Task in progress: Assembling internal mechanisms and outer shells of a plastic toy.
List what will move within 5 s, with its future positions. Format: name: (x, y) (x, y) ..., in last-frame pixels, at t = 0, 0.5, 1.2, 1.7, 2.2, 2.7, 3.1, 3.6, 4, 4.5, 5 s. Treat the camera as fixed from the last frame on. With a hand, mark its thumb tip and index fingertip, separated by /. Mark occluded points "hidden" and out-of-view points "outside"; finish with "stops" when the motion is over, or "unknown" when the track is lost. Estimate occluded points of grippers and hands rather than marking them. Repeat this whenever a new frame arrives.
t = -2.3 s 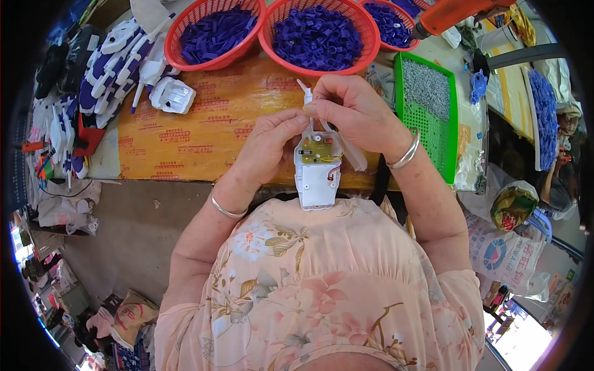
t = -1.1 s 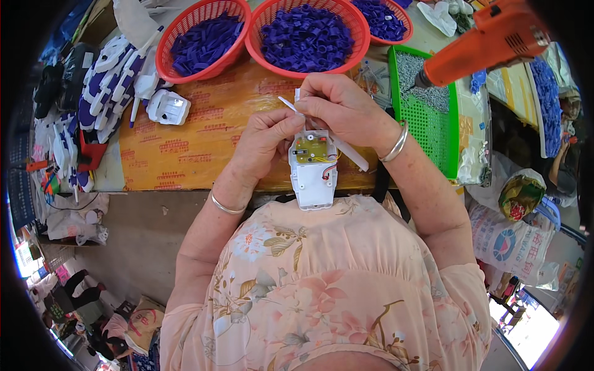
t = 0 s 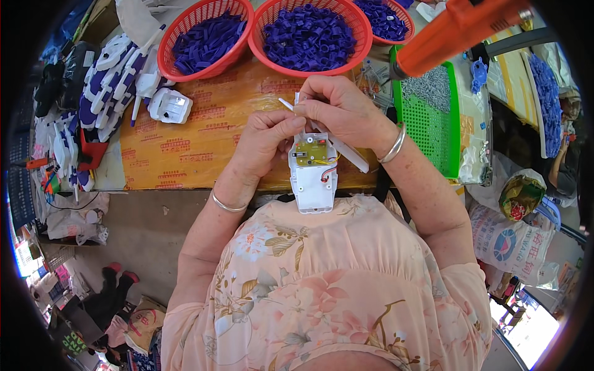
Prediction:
white toy shell with circuit board: (313, 168) (311, 167) (311, 153) (304, 158) (312, 156) (313, 155) (315, 159) (324, 161) stops
orange electric screwdriver: (457, 32) (457, 32) (487, 66) (500, 98) (500, 107) (496, 107) (510, 114) (449, 87) (425, 71) (416, 76) (416, 98)
left hand: (298, 117)/(304, 125) (295, 121)/(303, 132) (291, 115)/(295, 132) (281, 119)/(286, 131) (287, 117)/(294, 127) (287, 117)/(295, 128) (290, 118)/(296, 129) (305, 120)/(307, 135) (307, 118)/(309, 134) (308, 119)/(308, 135) (305, 121)/(306, 139)
right hand: (298, 107)/(303, 111) (402, 118)/(409, 98) (503, 107)/(464, 29) (477, 86)/(478, 85) (479, 89)/(482, 92) (476, 90)/(478, 94) (486, 96)/(492, 96) (338, 151)/(370, 69) (306, 121)/(346, 65) (293, 119)/(332, 80) (302, 123)/(340, 87)

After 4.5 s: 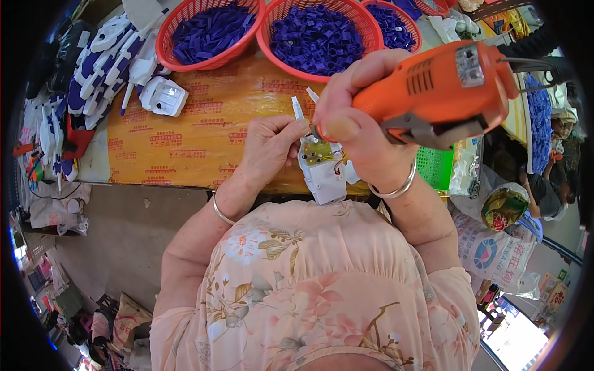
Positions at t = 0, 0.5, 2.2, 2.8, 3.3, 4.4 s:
white toy shell with circuit board: (321, 167) (319, 168) (299, 162) (287, 160) stops
white toy cover with speaker: (351, 171) (351, 171) (333, 149) (324, 156) (329, 163) (329, 163)
orange electric screwdriver: (425, 93) (422, 114) (484, 48) stops
left hand: (308, 122)/(306, 138) (304, 123)/(303, 142) (289, 154)/(301, 129) (286, 141)/(293, 124) (295, 142)/(300, 130) (297, 145)/(305, 131)
right hand: (310, 126)/(349, 90) (312, 129)/(355, 97) (336, 148)/(336, 135) (336, 151)/(346, 130) (321, 39)/(318, 29) (315, 59)/(316, 49)

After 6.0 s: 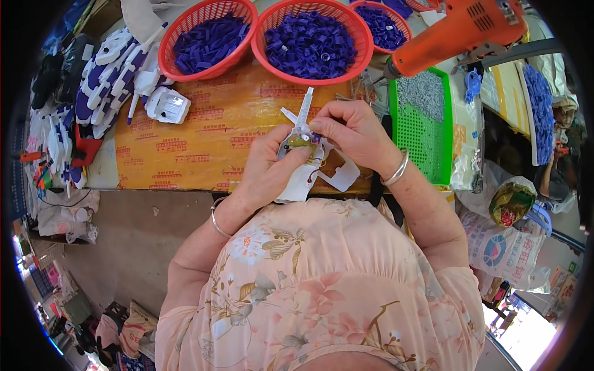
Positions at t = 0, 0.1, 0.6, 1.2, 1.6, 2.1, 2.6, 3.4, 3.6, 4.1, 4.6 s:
white toy shell with circuit board: (298, 165) (298, 166) (280, 160) (271, 146) (269, 148) (276, 144) (284, 143) (282, 143) (276, 138) (275, 137) (281, 134)
white toy cover with speaker: (336, 165) (336, 165) (322, 158) (313, 132) (316, 153) (318, 137) (308, 142) (303, 140) (301, 137) (294, 137) (301, 133)
purple plastic knob: (316, 138) (315, 140) (293, 122) (267, 109) (265, 112) (272, 109) (283, 109) (281, 110) (279, 106) (274, 102) (283, 98)
left hand: (308, 151)/(313, 141) (309, 151)/(314, 141) (285, 141)/(292, 126) (270, 138)/(272, 117) (268, 140)/(268, 122) (277, 137)/(276, 118) (285, 138)/(284, 122) (297, 144)/(288, 118) (299, 140)/(290, 120) (299, 136)/(290, 118) (298, 132)/(298, 111)
right hand: (314, 127)/(316, 132) (314, 127)/(315, 130) (322, 158)/(331, 147) (332, 133)/(324, 141) (325, 177)/(307, 127) (315, 172)/(309, 114) (308, 174)/(306, 117) (299, 170)/(304, 116) (290, 168)/(308, 112) (295, 166)/(308, 111) (293, 160)/(310, 110)

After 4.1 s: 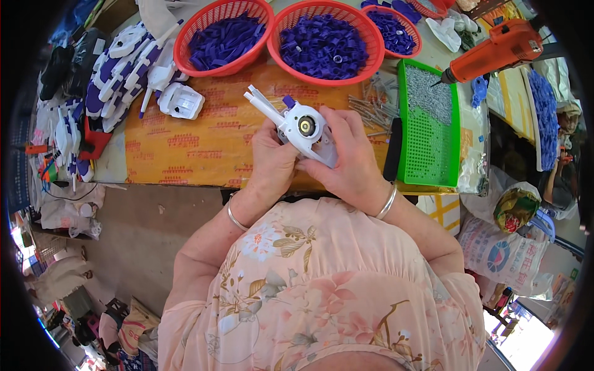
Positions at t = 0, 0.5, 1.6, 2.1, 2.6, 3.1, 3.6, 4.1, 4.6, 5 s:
white toy shell with circuit board: (288, 135) (295, 133) (303, 140) (315, 135) (323, 130) (323, 133) (335, 117) (334, 121) (331, 122) (318, 125)
white toy cover with speaker: (311, 133) (316, 130) (325, 137) (335, 132) (342, 129) (343, 130) (354, 115) (354, 119) (351, 120) (341, 124)
purple plastic knob: (289, 101) (297, 97) (305, 107) (320, 102) (330, 99) (329, 100) hidden hidden hidden (323, 91)
purple plastic button strip: hidden hidden hidden hidden hidden hidden hidden (265, 144) (298, 143) (322, 147)
left hand: (312, 135)/(304, 117) (311, 131)/(311, 111) (312, 145)/(307, 107) (316, 147)/(315, 111) (227, 31)/(229, 25) (247, 15)/(243, 16) (253, 95)/(260, 89) (273, 157)/(282, 147) (292, 154)/(296, 142) (310, 146)/(317, 140)
right hand: (307, 164)/(322, 110) (305, 159)/(324, 110) (312, 167)/(336, 113) (318, 160)/(340, 113) (322, 157)/(348, 109) (321, 158)/(346, 109) (335, 143)/(355, 102) (335, 145)/(355, 103) (331, 147)/(350, 105) (320, 152)/(346, 108)

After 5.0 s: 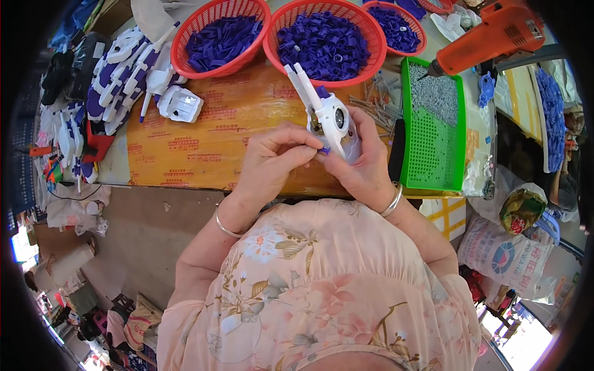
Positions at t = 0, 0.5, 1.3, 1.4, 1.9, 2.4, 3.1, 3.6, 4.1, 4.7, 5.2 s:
white toy shell with circuit board: (317, 127) (319, 126) (315, 129) (315, 129) (314, 131) (315, 131) (313, 132) (310, 135) (307, 144) stops
white toy cover with speaker: (341, 126) (340, 124) (336, 126) (335, 127) (335, 127) (336, 129) (337, 134) (334, 137) (329, 141) stops
purple plastic knob: (322, 92) (324, 90) (319, 91) (319, 92) (319, 92) (318, 93) (317, 98) (311, 104) (308, 110) stops
purple plastic button strip: (321, 150) (298, 138) (304, 129) (305, 129) (306, 130) (305, 127) (303, 135) (304, 140) (302, 146) stops
left hand: (309, 149)/(316, 143) (299, 141)/(300, 119) (307, 136)/(300, 123) (307, 136)/(301, 123) (309, 138)/(302, 127) (309, 135)/(301, 124) (311, 141)/(298, 134) (314, 147)/(314, 109) (310, 155)/(312, 109) (309, 154)/(306, 106) (308, 156)/(306, 108)
right hand: (320, 155)/(347, 109) (320, 153)/(348, 108) (316, 156)/(341, 108) (315, 156)/(341, 107) (316, 158)/(341, 108) (316, 157)/(341, 110) (316, 163)/(340, 111) (319, 168)/(334, 115) (326, 167)/(340, 116) (327, 169)/(347, 117) (324, 166)/(342, 116)

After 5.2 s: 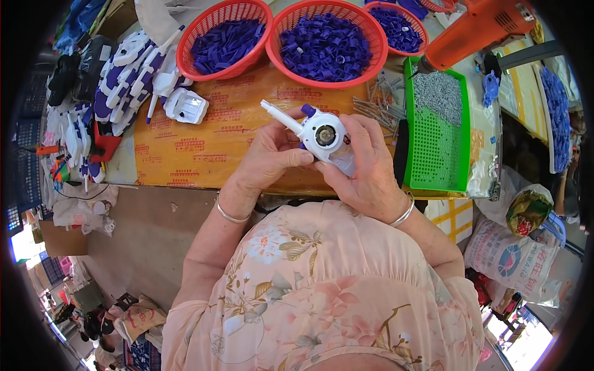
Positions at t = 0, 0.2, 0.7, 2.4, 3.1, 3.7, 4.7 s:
white toy cover with speaker: (330, 142) (330, 142) (327, 141) (326, 142) (331, 142) (334, 137) (340, 135)
purple plastic button strip: (303, 146) (303, 146) (303, 146) (301, 152) (306, 150) (308, 145) (323, 148)
left hand: (312, 156)/(309, 109) (313, 157)/(311, 110) (319, 155)/(312, 112) (326, 164)/(319, 113) (325, 160)/(320, 118) (322, 152)/(319, 116) (304, 128)/(320, 113)

